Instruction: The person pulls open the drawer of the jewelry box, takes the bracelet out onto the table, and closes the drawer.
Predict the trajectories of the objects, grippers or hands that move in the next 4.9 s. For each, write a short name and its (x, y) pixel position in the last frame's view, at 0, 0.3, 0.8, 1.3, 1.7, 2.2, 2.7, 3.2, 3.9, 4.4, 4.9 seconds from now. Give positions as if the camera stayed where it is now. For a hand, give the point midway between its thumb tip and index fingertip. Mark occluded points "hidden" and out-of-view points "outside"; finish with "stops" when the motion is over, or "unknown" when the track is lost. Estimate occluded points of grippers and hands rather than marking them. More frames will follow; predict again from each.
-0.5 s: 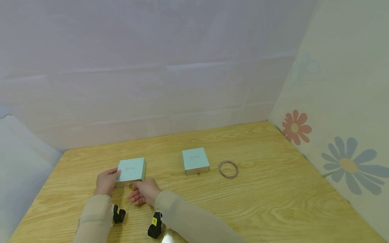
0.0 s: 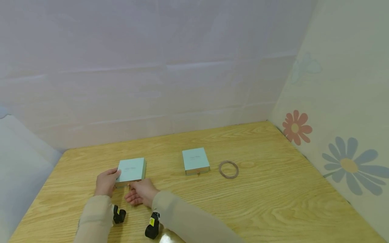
right hand: (131, 187) (130, 188) (129, 188) (128, 189) (128, 190) (128, 193) (128, 194) (128, 196) (127, 198) (128, 199) (129, 202)

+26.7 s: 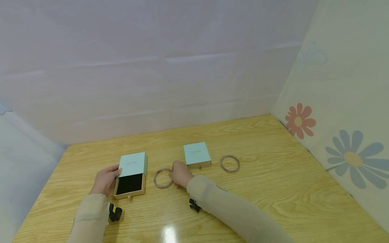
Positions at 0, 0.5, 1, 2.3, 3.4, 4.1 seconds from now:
right hand: (174, 177) (171, 177) (165, 181) (146, 195) (139, 201) (134, 201)

